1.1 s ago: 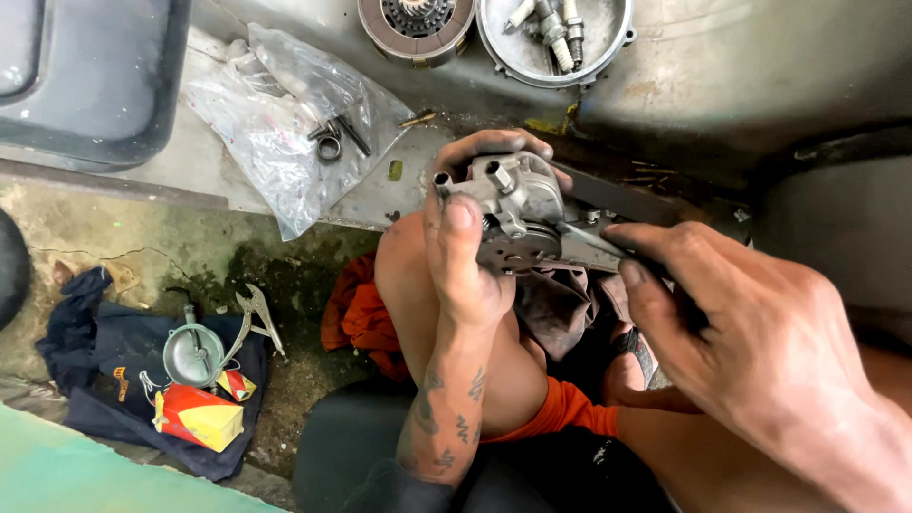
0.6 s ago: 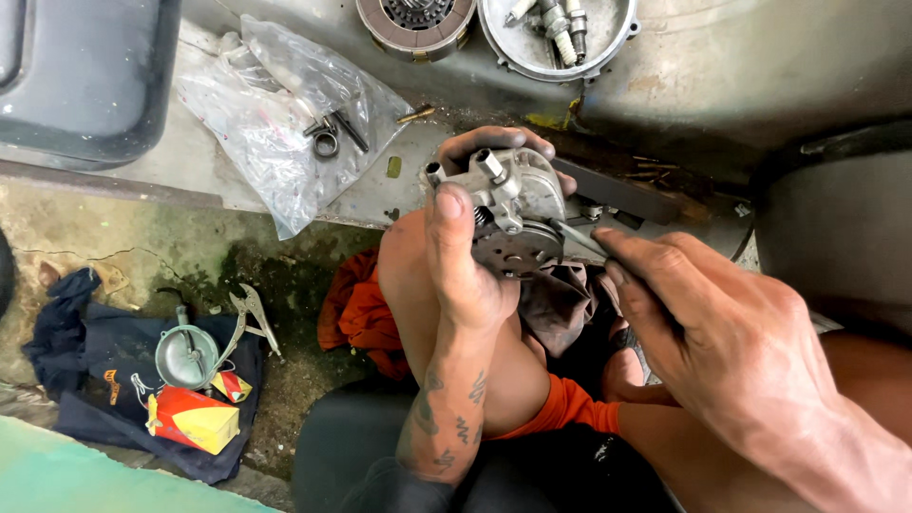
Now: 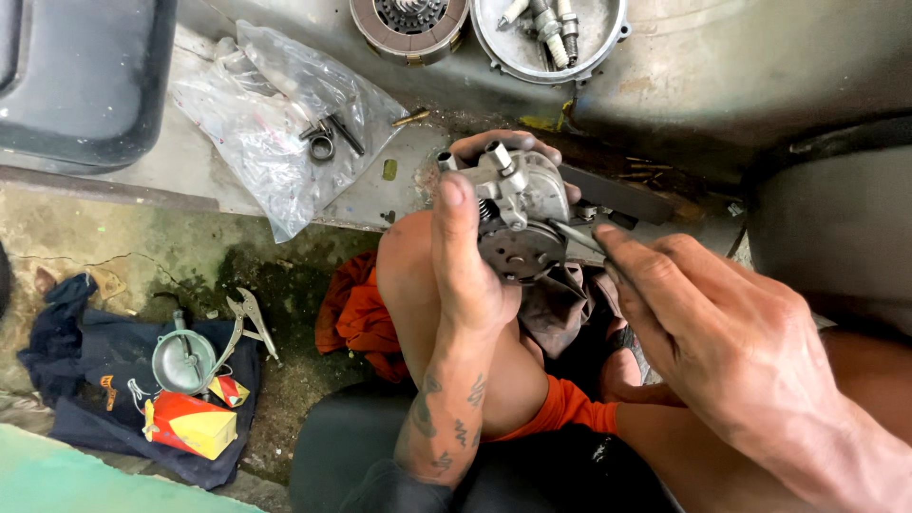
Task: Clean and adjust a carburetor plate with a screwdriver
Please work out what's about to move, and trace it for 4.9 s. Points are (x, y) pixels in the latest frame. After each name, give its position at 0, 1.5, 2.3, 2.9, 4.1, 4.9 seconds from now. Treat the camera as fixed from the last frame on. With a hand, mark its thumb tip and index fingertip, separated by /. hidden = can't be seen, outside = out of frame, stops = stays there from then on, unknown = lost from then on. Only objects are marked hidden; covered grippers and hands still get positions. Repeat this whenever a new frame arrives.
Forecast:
round metal carburetor assembly: (517, 217) (538, 216) (546, 212) (519, 220) (527, 245) (467, 210)
black-handled flathead screwdriver: (610, 256) (637, 253) (638, 246) (650, 246) (683, 253) (656, 247)
left hand: (451, 179)/(521, 149) (473, 182)/(544, 147) (486, 218)/(530, 150) (419, 205)/(515, 152) (431, 168)/(575, 167) (390, 160)/(494, 148)
right hand: (631, 276)/(607, 232) (634, 259)/(631, 229) (629, 250)/(635, 224) (640, 252)/(641, 223) (674, 255)/(678, 222) (655, 259)/(641, 223)

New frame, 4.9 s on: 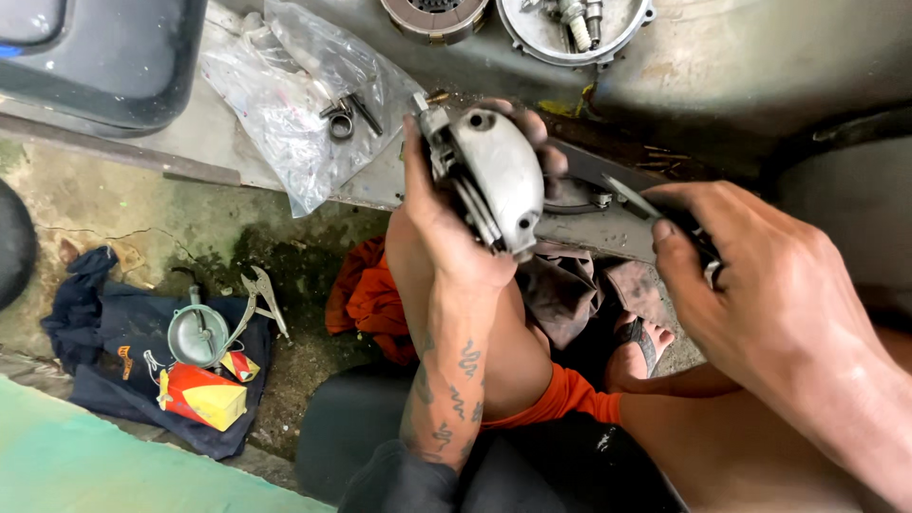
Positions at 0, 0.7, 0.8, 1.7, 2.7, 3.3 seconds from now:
round metal carburetor assembly: (484, 178) (471, 156) (465, 158) (477, 157) (470, 151) (428, 154)
black-handled flathead screwdriver: (670, 224) (565, 198) (569, 193) (586, 223) (580, 219) (717, 204)
left hand: (411, 127)/(513, 116) (405, 144)/(478, 113) (401, 138)/(472, 114) (409, 134)/(483, 114) (401, 134)/(483, 104) (358, 148)/(420, 96)
right hand: (668, 235)/(656, 200) (570, 220)/(580, 218) (565, 216)/(580, 205) (603, 231)/(561, 201) (589, 234)/(563, 198) (724, 202)/(703, 188)

